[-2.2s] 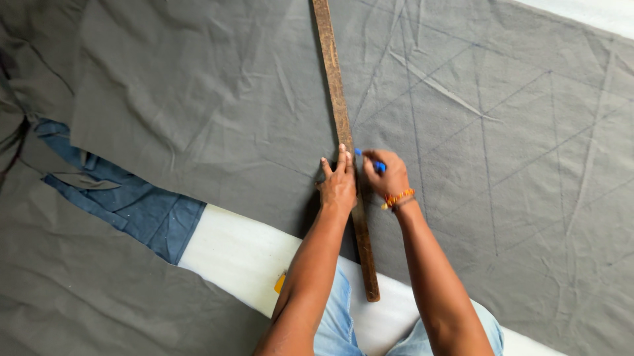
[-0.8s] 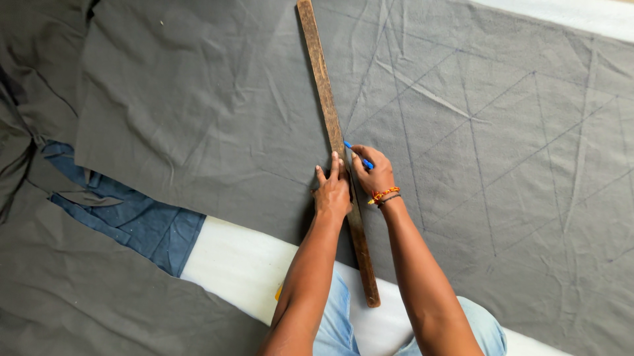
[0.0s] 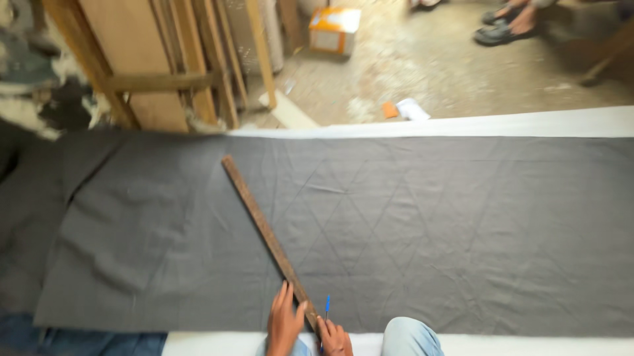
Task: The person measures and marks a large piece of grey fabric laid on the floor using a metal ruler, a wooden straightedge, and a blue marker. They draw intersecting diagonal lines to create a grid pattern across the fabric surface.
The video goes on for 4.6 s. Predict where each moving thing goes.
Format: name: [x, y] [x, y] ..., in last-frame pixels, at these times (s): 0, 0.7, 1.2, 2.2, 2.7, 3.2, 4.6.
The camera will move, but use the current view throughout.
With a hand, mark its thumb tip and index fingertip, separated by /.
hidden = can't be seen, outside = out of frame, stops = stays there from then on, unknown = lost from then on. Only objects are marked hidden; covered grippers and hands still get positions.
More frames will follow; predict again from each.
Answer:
wooden straightedge: [276, 251] [365, 244] outside hidden hidden hidden outside
blue marker pen: [327, 314] [423, 334] outside hidden hidden hidden [514, 346]
left hand: [306, 302]/[290, 281] outside outside outside/[286, 346] outside outside [324, 315]/[304, 319]
right hand: [311, 335]/[310, 298] [397, 338]/[404, 315] outside unknown

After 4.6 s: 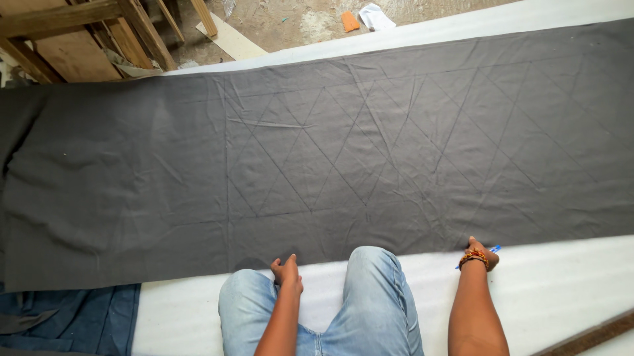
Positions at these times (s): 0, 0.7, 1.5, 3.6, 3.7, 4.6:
blue marker pen: [479, 257] [501, 234] [529, 238] hidden hidden [246, 266]
yellow tape measure: [224, 318] [224, 318] [224, 318] [224, 318] [224, 318] [224, 305]
left hand: [294, 252]/[277, 257] [296, 251]/[287, 245] [325, 265]/[324, 267] [221, 334]/[216, 309] [237, 355]/[218, 335] [232, 304]/[222, 280]
right hand: [471, 232]/[474, 245] [481, 228]/[514, 221] [505, 229]/[517, 224] unknown

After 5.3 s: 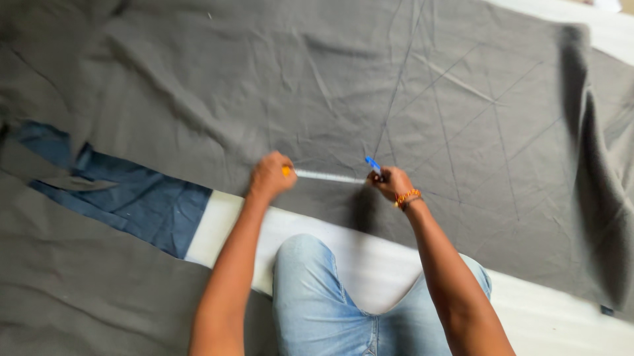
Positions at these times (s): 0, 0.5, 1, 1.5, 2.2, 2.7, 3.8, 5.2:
blue marker pen: [374, 167] [373, 162] [376, 164] [383, 169] [396, 168] [426, 160] [307, 175] [323, 181]
yellow tape measure: [287, 172] [284, 155] [271, 147] [267, 155] stops
left hand: [296, 170]/[293, 164] [291, 154]/[288, 152] [284, 148]/[278, 147] [271, 153]/[272, 154] [270, 157]/[271, 157] [271, 158]/[273, 156] stops
right hand: [364, 179]/[366, 176] [360, 170]/[374, 166] [364, 173]/[369, 168] [373, 178]/[374, 172] [379, 180]/[382, 178] [416, 156]/[404, 162] [296, 166]/[297, 163] [313, 173]/[310, 169]

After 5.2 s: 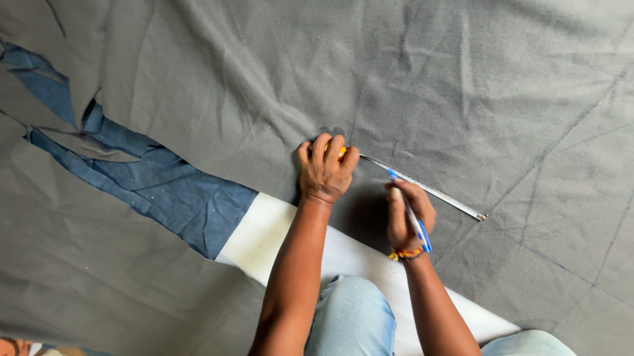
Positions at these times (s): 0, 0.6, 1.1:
blue marker pen: [410, 211] [569, 159] [599, 97]
yellow tape measure: [340, 151] [326, 144] [305, 151]
left hand: [347, 152]/[350, 150] [338, 142]/[338, 139] [316, 151]/[317, 143]
right hand: [397, 193]/[394, 185] [561, 140]/[580, 128] [604, 91]/[621, 64]

